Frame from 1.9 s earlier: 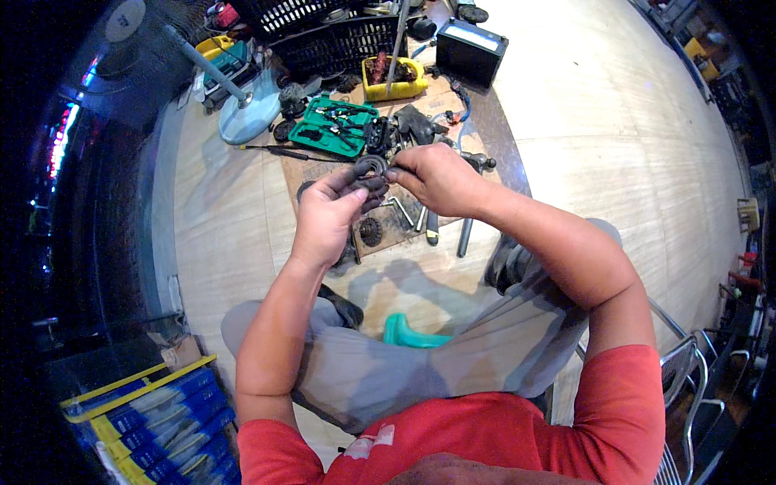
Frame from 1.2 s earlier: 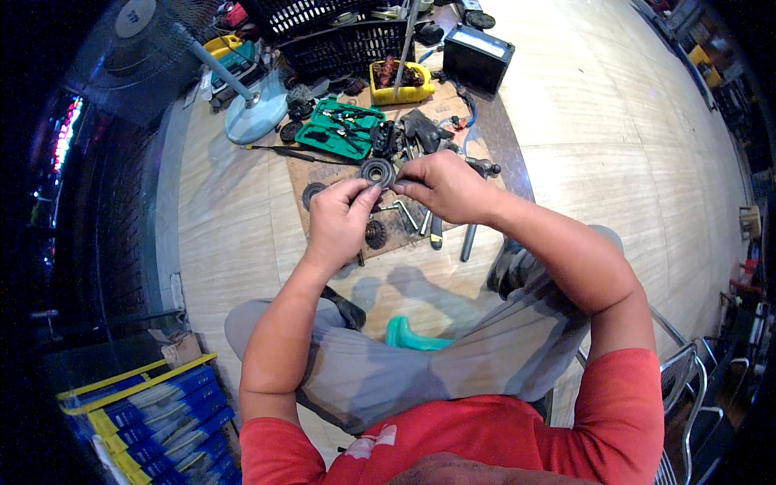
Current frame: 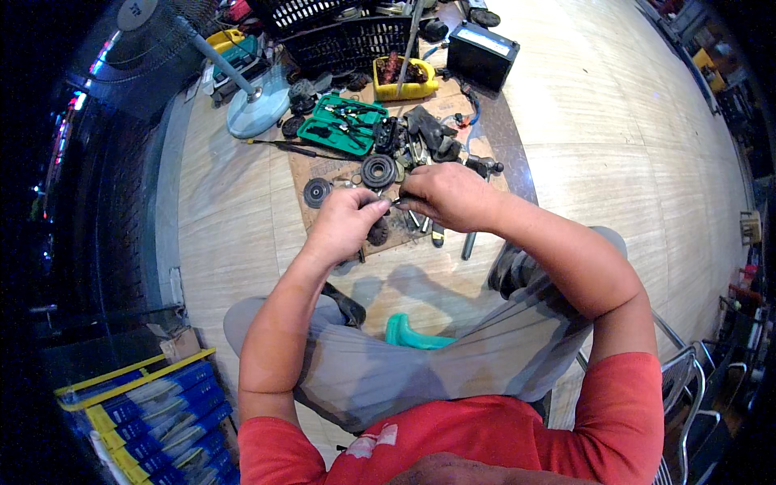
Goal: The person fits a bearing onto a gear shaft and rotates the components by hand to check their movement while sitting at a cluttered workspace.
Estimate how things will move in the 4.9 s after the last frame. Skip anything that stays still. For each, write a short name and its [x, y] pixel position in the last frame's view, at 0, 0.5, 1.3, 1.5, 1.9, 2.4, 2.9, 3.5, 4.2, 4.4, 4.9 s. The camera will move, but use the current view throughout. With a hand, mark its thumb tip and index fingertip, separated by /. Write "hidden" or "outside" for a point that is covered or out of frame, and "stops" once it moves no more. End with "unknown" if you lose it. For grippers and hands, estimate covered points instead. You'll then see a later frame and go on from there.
left hand: [385, 206]/[383, 210] [391, 211]/[386, 207] [390, 207]/[389, 210] [396, 215]/[391, 207] [391, 213]/[391, 209] [402, 220]/[396, 212] [395, 221]/[393, 215] [393, 214]/[389, 206] [388, 210]/[383, 204] [390, 214]/[392, 209] [382, 208]/[384, 198]
right hand: [412, 209]/[418, 199] [414, 209]/[418, 201] [409, 203]/[418, 194] [404, 206]/[417, 197] [406, 207]/[412, 196] [403, 209]/[418, 204] [400, 206]/[410, 200] [401, 202]/[413, 197] [398, 199]/[410, 197] [403, 207]/[411, 199] [396, 199]/[408, 194]

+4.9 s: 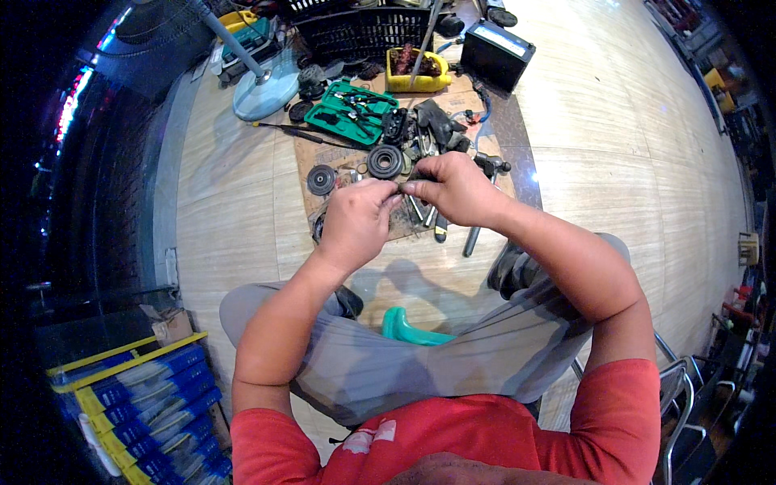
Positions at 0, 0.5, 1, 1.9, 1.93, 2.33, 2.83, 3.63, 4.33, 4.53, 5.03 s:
short thin copper wire piece: [400, 187] [400, 190] [401, 191] [400, 191] [400, 190] [398, 187] [396, 168] [391, 164] [388, 157] stops
left hand: [392, 199]/[395, 189] [400, 192]/[408, 202] [392, 202]/[393, 195] [392, 201]/[391, 199] [393, 202]/[392, 196] [389, 196]/[391, 189] [388, 179]/[389, 173] [375, 170]/[376, 162] [362, 165]/[364, 158] stops
right hand: [408, 191]/[420, 187] [412, 201]/[423, 192] [406, 192]/[415, 197] [408, 194]/[418, 194] [408, 194]/[418, 196] [403, 192]/[407, 203] [403, 172]/[415, 179] [405, 168]/[417, 169] [409, 163]/[424, 166] [411, 161]/[420, 169] [408, 154]/[419, 163]

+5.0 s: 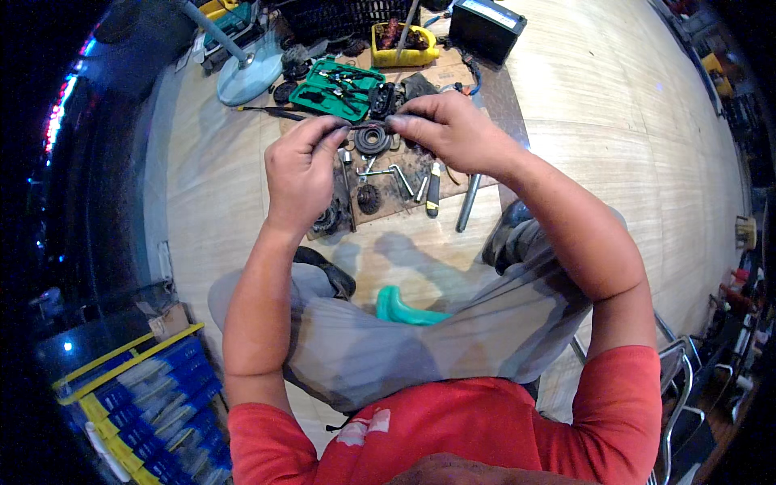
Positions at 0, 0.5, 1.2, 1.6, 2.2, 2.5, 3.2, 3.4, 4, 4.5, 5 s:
short thin copper wire piece: [367, 124] [374, 136] [382, 134] [385, 136] [383, 127] [384, 125] [385, 131] [422, 104] [417, 108] hidden hidden
left hand: [340, 135]/[342, 127] [355, 143]/[358, 135] [362, 139]/[360, 132] [363, 139]/[360, 131] [356, 136]/[355, 131] [355, 135]/[354, 132] [355, 134]/[353, 130] [303, 107]/[304, 95] [247, 95]/[240, 88] [250, 123]/[242, 114] [229, 156]/[217, 140]
right hand: [391, 124]/[405, 134] [388, 140]/[395, 149] [394, 145]/[395, 136] [407, 143]/[407, 130] [412, 128]/[421, 123] [415, 128]/[420, 122] [415, 133]/[419, 125] [433, 111]/[438, 114] [432, 117]/[430, 125] [403, 85]/[404, 91] [386, 41]/[391, 46]

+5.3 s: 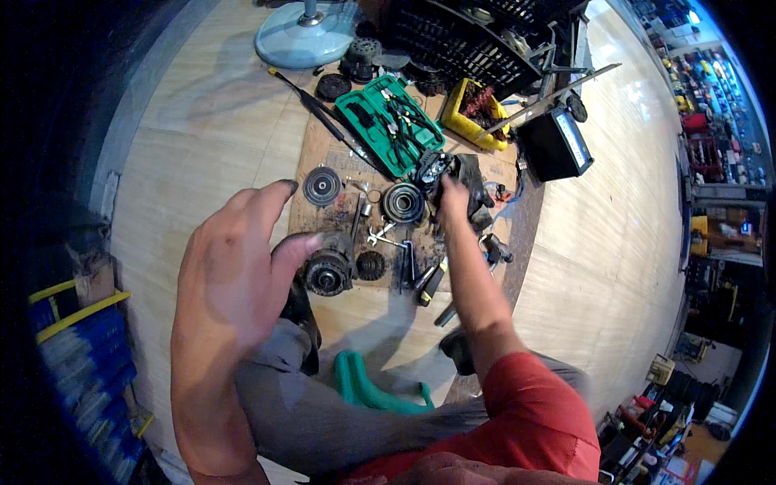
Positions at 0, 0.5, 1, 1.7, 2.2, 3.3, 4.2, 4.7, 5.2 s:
dark toothed rotor with shaft: [370, 266] [370, 266] [370, 266] [388, 269] [480, 333] [448, 331] [444, 331] [443, 337] [434, 334]
left hand: [300, 242]/[281, 188] [354, 259]/[324, 207] [352, 250]/[322, 226] [339, 255]/[312, 215] [493, 305]/[480, 268] [441, 339]/[436, 307] [436, 340]/[430, 309] [447, 360]/[437, 315] [441, 356]/[433, 308]
right hand: [446, 175]/[444, 177] [410, 274]/[410, 276] [389, 258]/[390, 261] [394, 271]/[391, 269] [496, 342]/[485, 321] [485, 327]/[462, 332] [466, 334]/[450, 330] [465, 338]/[452, 332] [459, 343]/[443, 345]

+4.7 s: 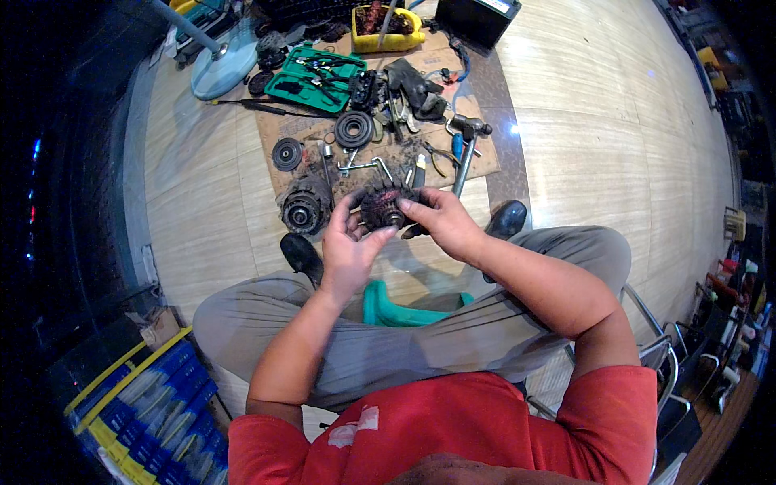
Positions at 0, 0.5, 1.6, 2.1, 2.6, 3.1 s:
dark toothed rotor with shaft: [383, 211] [376, 213] [389, 233] [387, 233] [386, 229] [378, 218]
left hand: [391, 230]/[365, 191] [387, 230]/[363, 189] [386, 242]/[389, 205] [386, 246]/[389, 205] [389, 245]/[382, 200] [377, 226]/[375, 193]
right hand: [403, 203]/[398, 206] [401, 211]/[397, 223] [423, 231]/[424, 224] [426, 226]/[420, 217] [422, 220]/[418, 214] [421, 212]/[405, 186]

